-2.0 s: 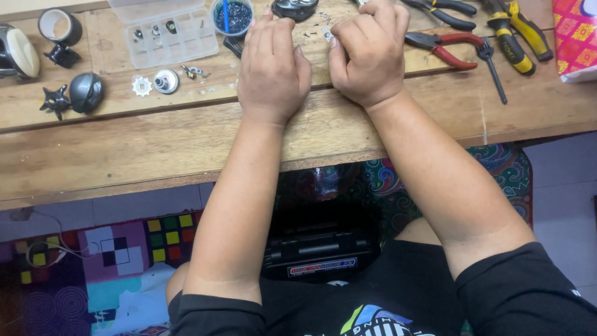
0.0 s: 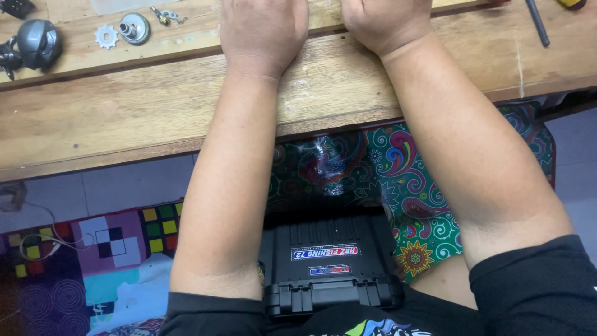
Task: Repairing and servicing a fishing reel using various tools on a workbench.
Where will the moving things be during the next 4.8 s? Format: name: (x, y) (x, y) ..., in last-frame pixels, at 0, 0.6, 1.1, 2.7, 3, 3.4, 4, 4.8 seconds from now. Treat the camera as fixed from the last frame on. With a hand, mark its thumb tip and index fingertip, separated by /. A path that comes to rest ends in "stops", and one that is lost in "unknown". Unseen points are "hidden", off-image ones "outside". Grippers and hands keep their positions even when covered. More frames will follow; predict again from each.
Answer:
left hand: outside outside (254, 52)/(250, 56) (315, 54)/(323, 27) (316, 148)/(306, 124) (318, 170)/(308, 147) (313, 173)/(299, 143) (304, 173)/(285, 156)
right hand: outside/(361, 10) (388, 67)/(387, 72) (406, 91)/(404, 92) outside (375, 132)/(376, 120) (348, 161)/(349, 144) stops

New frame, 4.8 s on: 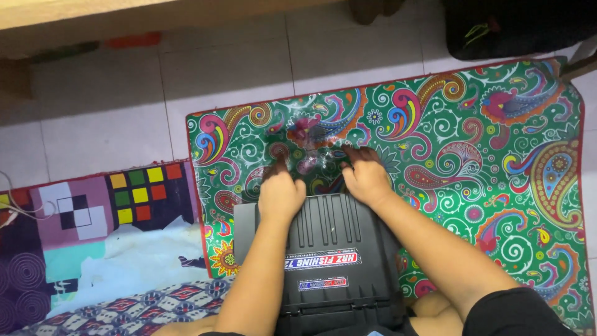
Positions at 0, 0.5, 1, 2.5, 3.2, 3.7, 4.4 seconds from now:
left hand: (298, 181)/(280, 165) (280, 174)/(272, 162) (273, 175)/(271, 162) (285, 168)/(264, 132) (269, 160)/(239, 129) (282, 162)/(260, 125) (297, 155)/(304, 119)
right hand: (343, 166)/(344, 149) (340, 164)/(340, 148) (345, 159)/(345, 144) (376, 138)/(380, 117) (376, 140)/(380, 118) (362, 141)/(364, 118) (330, 146)/(324, 112)

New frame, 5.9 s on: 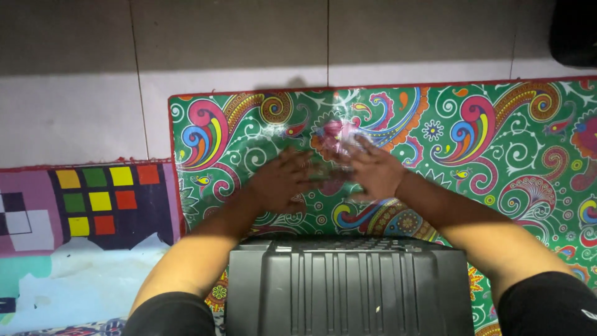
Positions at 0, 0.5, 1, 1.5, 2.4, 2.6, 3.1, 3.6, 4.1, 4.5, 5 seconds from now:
left hand: (311, 204)/(327, 181) (271, 143)/(255, 106) (217, 119)/(184, 97) (283, 123)/(251, 90) (328, 171)/(334, 132) (313, 212)/(323, 184) (312, 227)/(331, 220) (307, 207)/(322, 182) (272, 165)/(269, 132) stops
right hand: (342, 200)/(338, 173) (360, 141)/(366, 103) (407, 115)/(432, 84) (357, 129)/(377, 91) (340, 166)/(340, 124) (341, 193)/(333, 168) (356, 225)/(343, 218) (371, 190)/(360, 166) (411, 148)/(421, 120) stops

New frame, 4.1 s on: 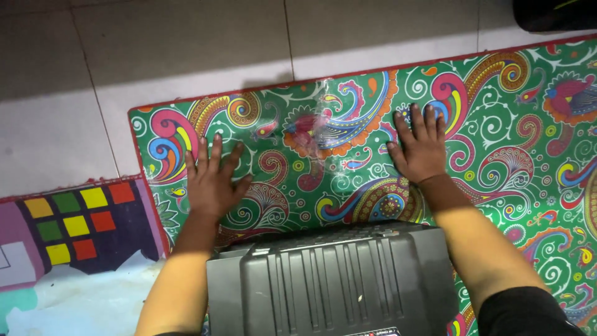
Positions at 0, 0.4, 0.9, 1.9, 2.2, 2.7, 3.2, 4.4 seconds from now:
left hand: (250, 177)/(242, 144) (247, 175)/(242, 144) (247, 176)/(242, 145) (252, 175)/(245, 146) (252, 175)/(246, 146) (236, 133)/(214, 102) (273, 92)/(234, 32) (278, 117)/(253, 66)
right hand: (387, 143)/(394, 114) (385, 144)/(392, 114) (383, 144)/(392, 114) (381, 146)/(388, 118) (381, 145)/(388, 118) (358, 98)/(356, 59) (305, 84)/(304, 27) (311, 109)/(310, 68)

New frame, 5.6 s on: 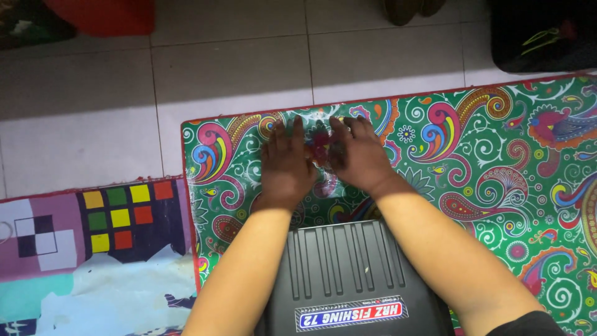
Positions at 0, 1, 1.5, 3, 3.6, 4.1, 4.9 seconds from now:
left hand: (310, 163)/(296, 119) (307, 161)/(295, 114) (303, 160)/(295, 113) (317, 214)/(298, 176) (324, 204)/(304, 164) (323, 190)/(306, 154) (303, 160)/(296, 126)
right hand: (330, 154)/(332, 120) (331, 165)/(335, 120) (332, 159)/(333, 115) (332, 190)/(345, 154) (337, 179)/(343, 141) (342, 203)/(351, 158) (346, 170)/(357, 118)

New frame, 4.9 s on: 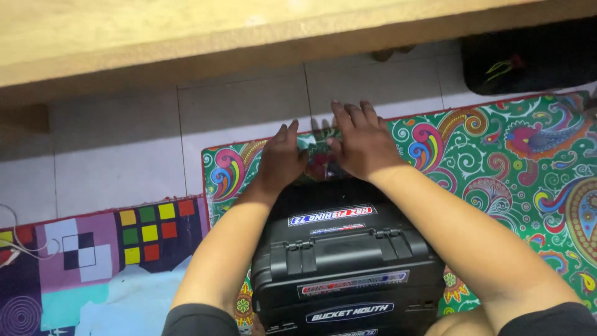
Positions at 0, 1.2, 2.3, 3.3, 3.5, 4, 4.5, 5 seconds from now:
black tackle box with stickers: (345, 261) (335, 226) (335, 226) hidden hidden hidden hidden hidden
left hand: (302, 152)/(294, 122) (299, 53)/outside outside outside outside outside outside outside
right hand: (332, 144)/(337, 103) (338, 43)/(340, 4) outside outside outside outside outside outside

